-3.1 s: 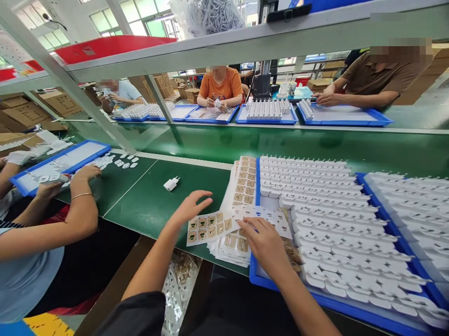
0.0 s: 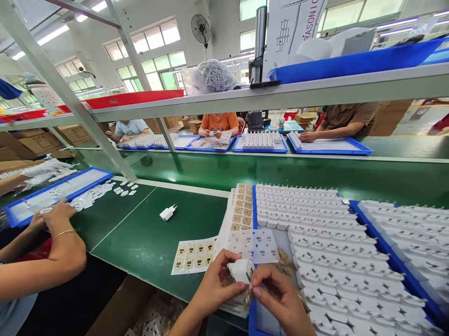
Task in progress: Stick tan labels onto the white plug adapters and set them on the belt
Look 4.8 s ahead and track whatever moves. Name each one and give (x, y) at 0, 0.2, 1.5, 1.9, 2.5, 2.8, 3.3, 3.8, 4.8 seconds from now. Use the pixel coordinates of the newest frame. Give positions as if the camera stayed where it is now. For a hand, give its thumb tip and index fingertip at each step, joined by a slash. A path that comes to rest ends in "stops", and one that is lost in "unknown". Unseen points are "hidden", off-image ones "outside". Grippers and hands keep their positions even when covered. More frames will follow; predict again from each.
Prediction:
tan label: (249, 289) (248, 293) (247, 276) (246, 276) (245, 276) (243, 276) stops
left hand: (246, 288)/(240, 263) (248, 291)/(246, 262) (246, 291)/(243, 263) (246, 294)/(244, 264) (246, 291)/(244, 264) (245, 291)/(244, 264) (243, 290)/(236, 268) (246, 288)/(241, 275) (247, 291)/(236, 269)
right hand: (255, 286)/(254, 289) (256, 284)/(254, 286) (255, 268)/(254, 268) (254, 267)/(254, 268) (251, 268)/(252, 268) (251, 268)/(250, 270) (244, 279)/(240, 260) (244, 275)/(244, 269) (249, 277)/(242, 263)

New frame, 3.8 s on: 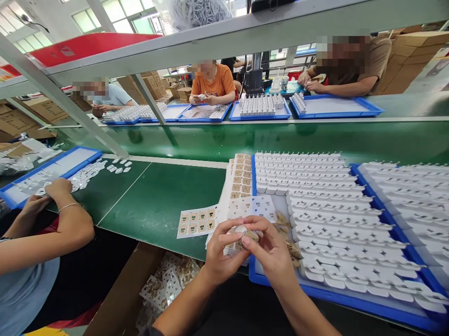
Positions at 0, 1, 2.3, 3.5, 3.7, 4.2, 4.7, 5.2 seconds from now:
sheet of tan labels: (226, 215) (226, 215) (226, 215) (224, 217) (225, 220) (228, 226) (228, 221) (233, 214)
white plug adapter: (240, 238) (241, 237) (180, 184) (173, 187) stops
left hand: (248, 246)/(243, 236) (249, 249)/(238, 232) (181, 188)/(174, 180) (208, 215)/(209, 210) (212, 215)/(208, 212) (216, 217)/(212, 216) (217, 213)/(213, 210) (239, 192)/(240, 188)
right hand: (246, 237)/(246, 231) (250, 237)/(244, 226) (263, 229)/(257, 227) (232, 235)/(224, 231) (223, 233)/(214, 229) (216, 235)/(212, 235) (226, 240)/(222, 244) (241, 242)/(238, 246)

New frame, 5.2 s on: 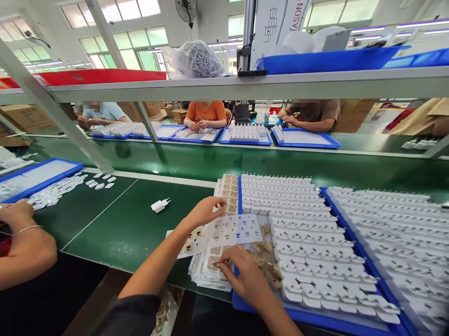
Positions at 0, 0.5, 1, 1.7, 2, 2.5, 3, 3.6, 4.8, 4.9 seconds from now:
white plug adapter: hidden (245, 203) (226, 246) (225, 253) stops
tan label: (218, 264) (226, 261) (228, 264) (229, 255) (228, 254) (228, 255) (227, 256) (225, 254) (227, 260) (227, 259)
left hand: (224, 210)/(226, 206) (244, 211)/(246, 205) (221, 253)/(222, 239) (231, 267)/(231, 238) (231, 266)/(232, 238) (231, 267)/(233, 239) (231, 267)/(233, 239) (228, 263)/(226, 239) (232, 263)/(231, 245) (231, 264)/(230, 244)
right hand: (225, 262)/(221, 266) (231, 260)/(227, 263) (234, 261)/(234, 264) (235, 246)/(236, 246) (235, 245)/(235, 245) (235, 246)/(236, 247) (231, 249)/(234, 248) (227, 254)/(228, 245) (232, 249)/(233, 249) (233, 249)/(233, 249)

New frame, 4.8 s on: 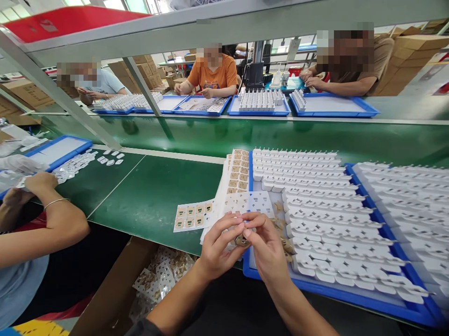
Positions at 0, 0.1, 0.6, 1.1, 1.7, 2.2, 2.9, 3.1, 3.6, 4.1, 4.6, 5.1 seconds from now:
sheet of tan labels: (223, 209) (223, 209) (223, 209) (223, 209) (222, 209) (221, 214) (217, 222) (222, 216) (223, 211) stops
white plug adapter: (239, 237) (239, 236) (236, 230) (173, 180) (165, 181) stops
white plug adapter: hidden hidden hidden hidden hidden hidden hidden hidden (257, 180) (264, 192) (240, 223) (240, 232)
tan label: (241, 240) (240, 239) (237, 230) hidden hidden hidden hidden hidden hidden hidden hidden hidden
tan label: hidden hidden hidden hidden hidden hidden (206, 221) (223, 223) (231, 242) (239, 240) (241, 244) (243, 234)
left hand: (245, 242)/(245, 226) (245, 242)/(244, 225) (241, 239)/(240, 215) (177, 183)/(171, 177) (207, 199)/(206, 200) (205, 207)/(206, 206) (203, 213)/(211, 200) (202, 208)/(208, 198) (256, 190)/(259, 178) (266, 198)/(262, 186) (236, 230)/(239, 214) (241, 243)/(242, 219)
right hand: (246, 229)/(247, 230) (247, 229)/(247, 230) (248, 238)/(246, 240) (256, 227)/(252, 226) (234, 228)/(226, 222) (224, 221)/(215, 218) (210, 215)/(204, 219) (224, 222)/(220, 226) (239, 240)/(234, 244) (247, 240)/(243, 243) (247, 245)/(248, 247) (252, 227)/(254, 226)

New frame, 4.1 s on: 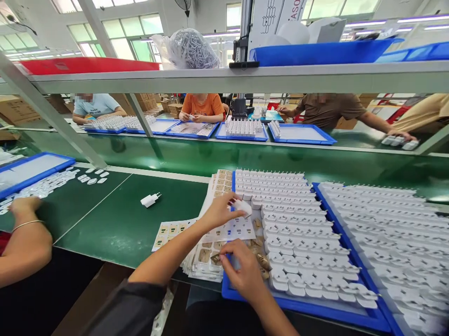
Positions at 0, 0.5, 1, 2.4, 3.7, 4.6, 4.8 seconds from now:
white plug adapter: (242, 208) (216, 236) (214, 244) (211, 245) (212, 247) stops
tan label: (217, 256) (217, 257) (219, 247) (217, 248) (224, 245) (220, 252) (221, 252)
left hand: (243, 213)/(241, 203) (213, 244)/(218, 230) (218, 257)/(219, 233) (218, 257)/(217, 233) (226, 256)/(221, 239) (223, 257)/(220, 243) (224, 259)/(220, 243)
right hand: (224, 255)/(221, 257) (222, 258)/(223, 259) (227, 239)/(228, 239) (222, 240)/(222, 240) (222, 242)/(223, 235) (224, 241)/(221, 238) (226, 241)/(222, 239)

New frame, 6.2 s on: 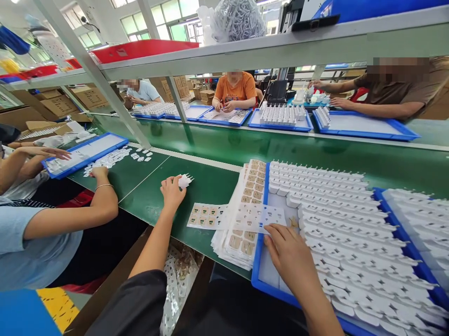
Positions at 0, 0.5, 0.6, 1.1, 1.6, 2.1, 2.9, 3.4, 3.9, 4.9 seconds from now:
sheet of tan labels: (235, 217) (235, 218) (235, 216) (238, 214) (247, 229) (245, 234) (249, 210) stops
white plug adapter: hidden hidden hidden hidden hidden hidden (282, 192) (297, 198) (246, 221) (249, 237)
tan label: hidden hidden hidden hidden hidden (236, 222) (245, 239) (245, 240) (254, 247) (254, 238)
left hand: (187, 188)/(185, 178) (209, 215)/(207, 209) (209, 214)/(208, 208) (216, 211)/(212, 210) (234, 215)/(229, 219) (235, 216)/(228, 222) (280, 197)/(286, 189) (300, 206)/(301, 197) (241, 225)/(241, 213) (252, 249)/(254, 225)
right hand: (268, 235)/(263, 228) (247, 240)/(240, 235) (245, 241)/(237, 236) (243, 238)/(233, 234) (239, 221)/(230, 211) (241, 220)/(235, 220) (254, 240)/(250, 242) (256, 242)/(250, 245) (258, 247)/(258, 249) (263, 231)/(264, 232)

